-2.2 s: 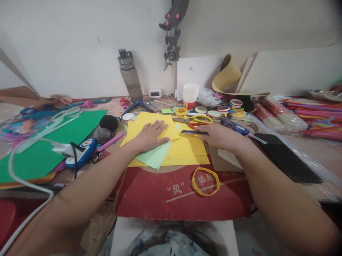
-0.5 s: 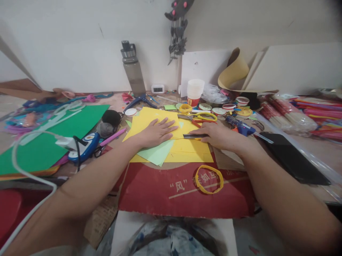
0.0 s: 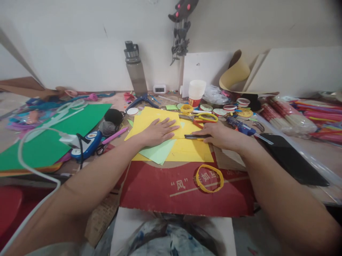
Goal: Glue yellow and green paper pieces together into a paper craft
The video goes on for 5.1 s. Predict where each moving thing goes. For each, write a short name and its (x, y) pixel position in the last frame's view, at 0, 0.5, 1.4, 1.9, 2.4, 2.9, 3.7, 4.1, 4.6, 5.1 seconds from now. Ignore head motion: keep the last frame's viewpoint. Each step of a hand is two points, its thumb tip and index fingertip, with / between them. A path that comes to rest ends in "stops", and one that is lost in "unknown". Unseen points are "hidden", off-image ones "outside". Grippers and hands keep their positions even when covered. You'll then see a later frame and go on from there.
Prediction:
yellow and black utility knife: (201, 137) (201, 137) (199, 138) (198, 136) (196, 136) (194, 137) (191, 138) (191, 137) (192, 137) (198, 135)
right hand: (202, 139)/(191, 134) (202, 141)/(190, 135) (200, 140)/(189, 134) (200, 139)/(190, 133) (195, 138)/(187, 133) (194, 139)/(189, 135) (193, 139)/(186, 134) (194, 138)/(187, 135) (195, 139)/(189, 136) (198, 138)/(197, 137)

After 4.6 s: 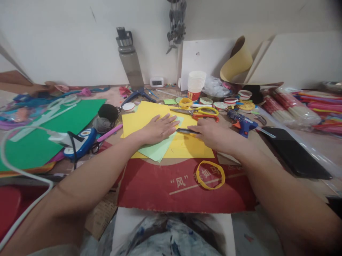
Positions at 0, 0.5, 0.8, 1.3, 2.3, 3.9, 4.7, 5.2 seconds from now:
yellow and black utility knife: (191, 132) (197, 130) (197, 130) (194, 132) (192, 131) hidden (203, 128) (199, 130)
right hand: (194, 134)/(189, 131) (198, 133)/(197, 132) (198, 134)/(197, 132) (195, 134)/(191, 130) (194, 134)/(188, 128) unknown

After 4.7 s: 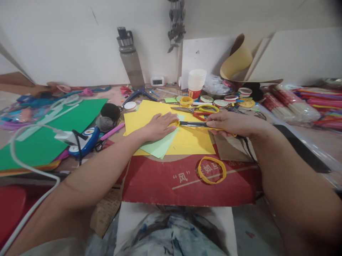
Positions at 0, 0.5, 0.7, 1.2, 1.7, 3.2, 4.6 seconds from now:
yellow and black utility knife: (204, 125) (200, 127) (200, 126) (196, 128) (195, 127) (192, 130) (189, 131)
left hand: (178, 126)/(180, 121) (169, 124)/(175, 119) (169, 122)/(174, 117) stops
right hand: (202, 126)/(208, 131) (201, 130)/(194, 126) (201, 129)/(193, 125) (195, 131)/(188, 128) (196, 128)/(188, 126) (192, 132)/(184, 131) (191, 132)/(184, 132)

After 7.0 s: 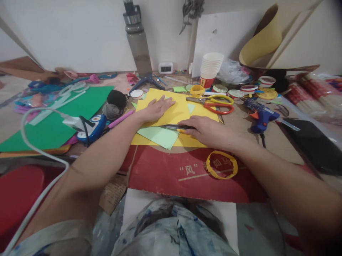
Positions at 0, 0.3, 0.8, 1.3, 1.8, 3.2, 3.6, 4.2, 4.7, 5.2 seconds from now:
yellow and black utility knife: (181, 128) (184, 128) (175, 130) (167, 129) (168, 129) (167, 131) (169, 132) (166, 133) (168, 138) (225, 126)
left hand: (170, 103)/(175, 101) (164, 107)/(167, 100) unknown
right hand: (184, 130)/(178, 127) (186, 129)/(180, 127) (177, 132)/(173, 130) (171, 131)/(167, 128) (172, 131)/(168, 129) (173, 132)/(169, 131) (174, 133)/(169, 133) (172, 134)/(169, 133) (175, 137)/(170, 136) (229, 130)/(223, 124)

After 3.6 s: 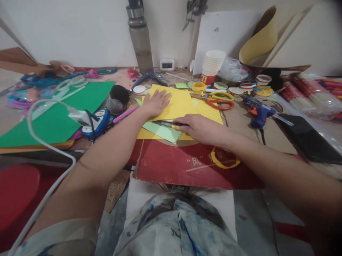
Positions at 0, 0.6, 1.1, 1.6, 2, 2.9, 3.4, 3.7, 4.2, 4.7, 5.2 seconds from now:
yellow and black utility knife: (176, 125) (173, 126) (176, 130) (228, 120) hidden hidden (253, 124) stops
folded yellow paper sheet: (169, 104) (170, 104) (169, 104) (167, 102) (166, 99) (172, 101) (169, 101) (171, 100) (173, 100) (177, 103) (174, 101)
right hand: (179, 126)/(173, 127) (177, 127)/(173, 128) (181, 130)/(175, 130) (232, 124)/(225, 118) (201, 117)/(198, 109) (197, 106)/(198, 110) (190, 120)/(184, 111) (192, 122)/(190, 125) (193, 125)/(184, 120) (199, 125)/(191, 122) (187, 130)/(180, 118)

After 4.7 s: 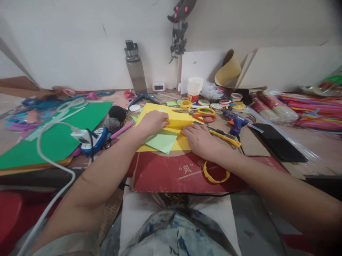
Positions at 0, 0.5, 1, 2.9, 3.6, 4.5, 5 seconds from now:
left hand: (167, 123)/(166, 123) (172, 127)/(172, 127) (167, 125)/(168, 124) (159, 112)/(159, 116) (170, 121)/(166, 121) (162, 123)/(163, 123) (164, 120)/(163, 122)
right hand: (188, 137)/(182, 135) (179, 142)/(172, 132) (175, 140)/(171, 137) (168, 134)/(164, 128) (169, 136)/(165, 131) (182, 128)/(174, 127) unknown

